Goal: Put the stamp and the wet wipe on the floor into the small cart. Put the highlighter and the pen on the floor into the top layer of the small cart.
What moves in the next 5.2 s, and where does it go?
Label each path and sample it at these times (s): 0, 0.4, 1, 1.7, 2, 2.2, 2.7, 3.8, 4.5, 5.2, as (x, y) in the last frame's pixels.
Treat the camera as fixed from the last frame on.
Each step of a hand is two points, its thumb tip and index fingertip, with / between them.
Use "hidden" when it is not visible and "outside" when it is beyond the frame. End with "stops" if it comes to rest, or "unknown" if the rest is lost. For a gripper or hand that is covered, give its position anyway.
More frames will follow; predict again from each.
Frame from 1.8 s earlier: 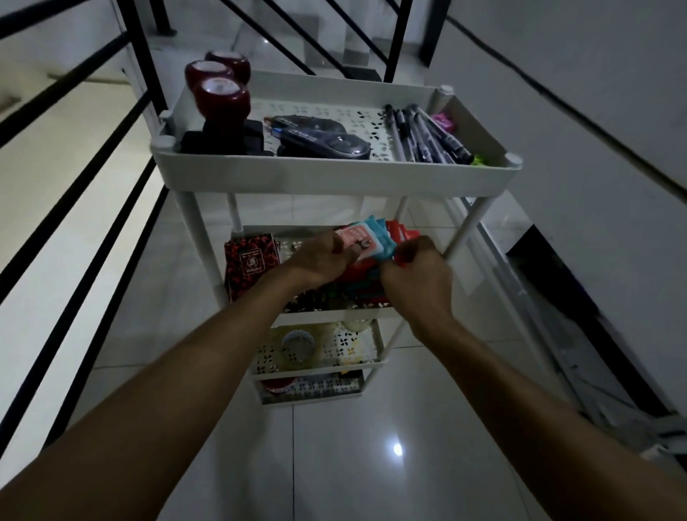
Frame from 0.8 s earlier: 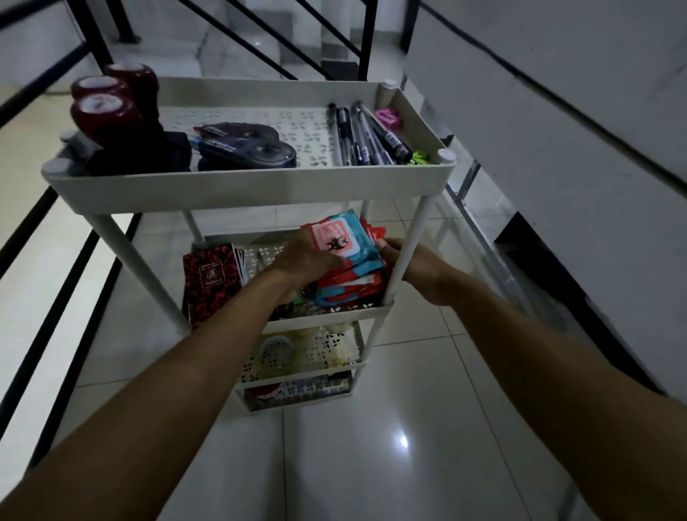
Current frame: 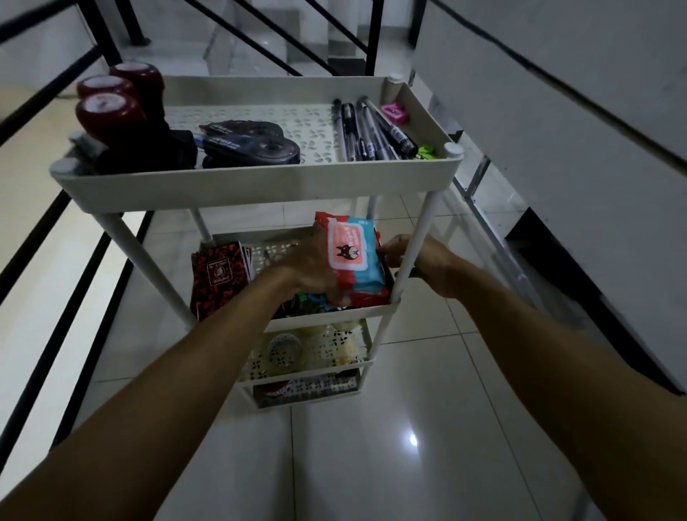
left hand: (352, 301)/(352, 250) (357, 299)/(347, 246) (347, 340)/(321, 280) outside outside outside outside outside outside outside/(312, 507)
right hand: (381, 254)/(379, 254) (391, 245)/(378, 244) (397, 331)/(404, 298) outside outside outside outside outside outside outside/(378, 518)

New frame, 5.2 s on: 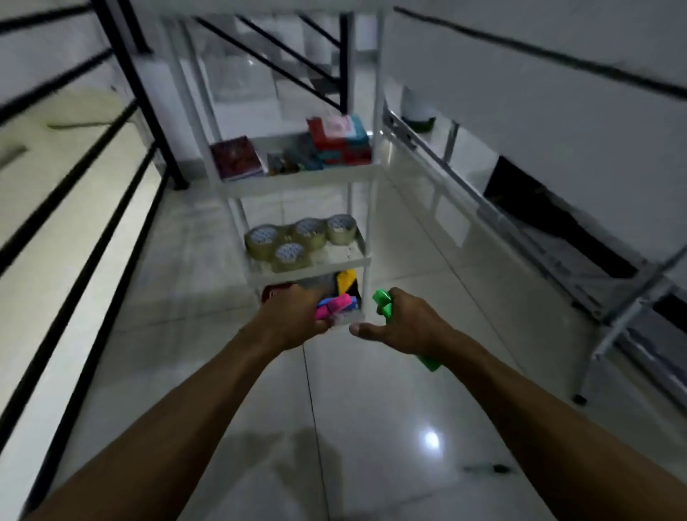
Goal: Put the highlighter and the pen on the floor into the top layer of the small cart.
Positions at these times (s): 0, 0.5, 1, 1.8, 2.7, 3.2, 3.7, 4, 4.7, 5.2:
blue and pink highlighters: (335, 306) outside outside outside outside (268, 4) outside stops
pair of green highlighters: (393, 317) outside outside outside (272, 8) stops
left hand: (335, 320)/(325, 308) outside/(300, 7) outside outside outside (251, 1)/outside outside outside (295, 179)/(256, 63) (424, 377)/(412, 313)
right hand: (352, 330)/(380, 314) outside/(329, 14) outside outside outside outside outside outside (329, 178)/(343, 68) (439, 402)/(451, 333)

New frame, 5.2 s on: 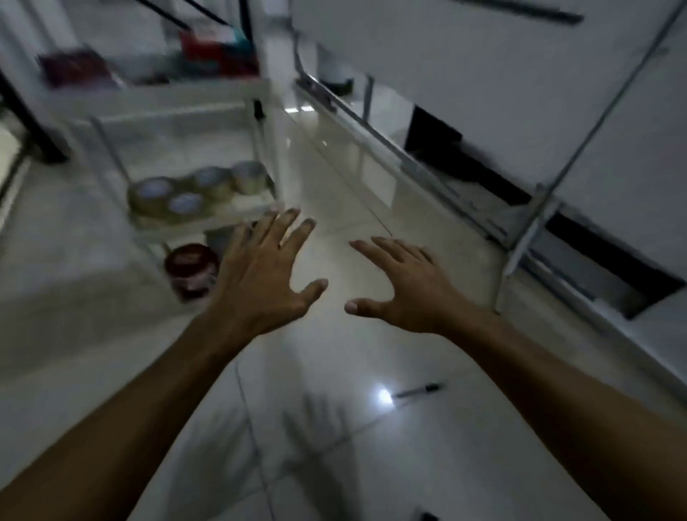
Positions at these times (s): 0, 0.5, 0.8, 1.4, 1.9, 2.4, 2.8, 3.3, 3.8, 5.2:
clear pen with black grip: (416, 391) (416, 391) (420, 386) (427, 395) (377, 356) (264, 141) outside outside outside hidden
red-handled stamp with black base: hidden outside outside (451, 470) (434, 363) outside outside outside outside outside
left hand: (328, 281)/(309, 218) (430, 432)/(435, 385) (422, 431)/(420, 392) (412, 405)/(410, 397) (382, 339)/(380, 338) outside outside outside outside outside
right hand: (346, 304)/(355, 235) outside/(463, 453) outside/(461, 503) (453, 480)/(453, 462) (431, 372)/(426, 352) (344, 0)/outside outside outside outside outside

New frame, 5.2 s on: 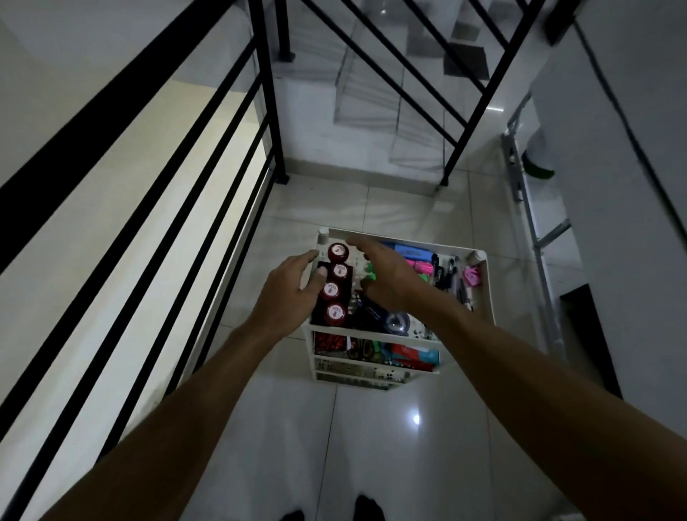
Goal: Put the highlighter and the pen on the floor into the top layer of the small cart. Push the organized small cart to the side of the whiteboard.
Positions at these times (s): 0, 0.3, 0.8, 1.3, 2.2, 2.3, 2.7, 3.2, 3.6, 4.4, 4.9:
white four-tier cart: (386, 317) (386, 317) (386, 317) (386, 317) (374, 338) (373, 339) (375, 325) (376, 323) (374, 320) (375, 306) (378, 295)
left hand: (323, 268)/(316, 247) (362, 338)/(319, 268) (350, 339)/(310, 282) (354, 375)/(308, 328) (318, 318)/(318, 328) (317, 320)/(314, 335) (320, 323)/(320, 333) (321, 329)/(324, 336) (323, 334)/(317, 353) (337, 358)/(322, 356) (326, 353)/(316, 362)
right hand: (360, 285)/(349, 238) (397, 314)/(394, 265) (415, 374)/(420, 325) (414, 390)/(426, 351) (459, 339)/(464, 344) (461, 339)/(457, 348) (442, 343)/(445, 340) (437, 349)/(439, 358) (428, 352)/(437, 352) (397, 372)/(419, 363) (404, 366)/(414, 376)

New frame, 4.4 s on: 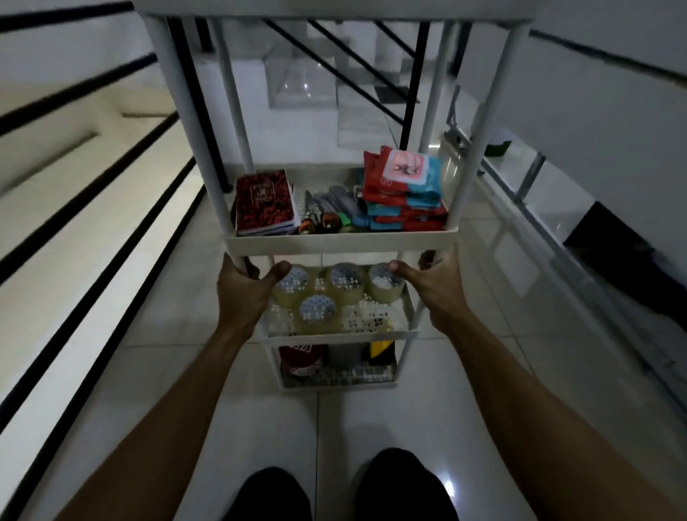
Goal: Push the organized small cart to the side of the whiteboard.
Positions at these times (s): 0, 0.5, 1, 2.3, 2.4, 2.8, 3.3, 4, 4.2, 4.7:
white four-tier cart: (341, 220) (343, 219) (342, 220) (339, 273) (338, 273) (340, 273) (339, 274) (339, 272) (340, 270) (342, 221)
left hand: (285, 259)/(261, 264) (277, 291)/(259, 297) (272, 318)/(267, 311) (290, 348)/(284, 350) (287, 352)/(286, 348) (293, 368)/(287, 369) (293, 365)/(291, 370) (288, 368)/(290, 371) (294, 373)/(290, 374) (296, 357)/(264, 343)
right hand: (390, 263)/(422, 247) (402, 282)/(421, 284) (399, 314)/(416, 306) (385, 335)/(401, 322) (390, 333)/(394, 327) (387, 355)/(398, 357) (387, 366)/(398, 365) (389, 372)/(393, 369) (383, 372)/(388, 368) (349, 374)/(352, 357)

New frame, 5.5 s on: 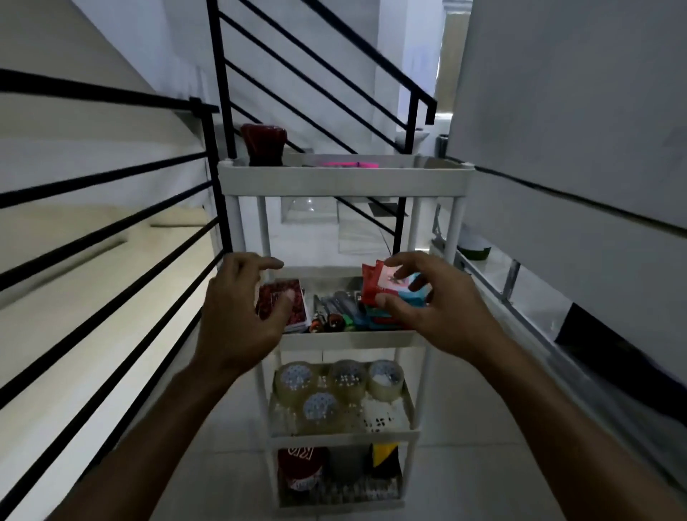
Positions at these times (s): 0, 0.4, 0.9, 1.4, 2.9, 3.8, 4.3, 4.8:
white four-tier cart: (343, 322) (343, 322) (343, 322) (343, 317) (414, 345) (538, 349) (527, 344) (511, 349)
left hand: (292, 292)/(279, 267) (296, 238)/(288, 215) (309, 65)/(286, 72) (265, 77)/(228, 78) (380, 151)/(343, 150) (572, 145)/(505, 155) (579, 157)/(525, 145) (574, 164)/(510, 158)
right hand: (382, 299)/(386, 263) (374, 238)/(381, 187) (409, 54)/(416, 33) (399, 114)/(408, 78) (506, 203)/(497, 172) outside outside outside

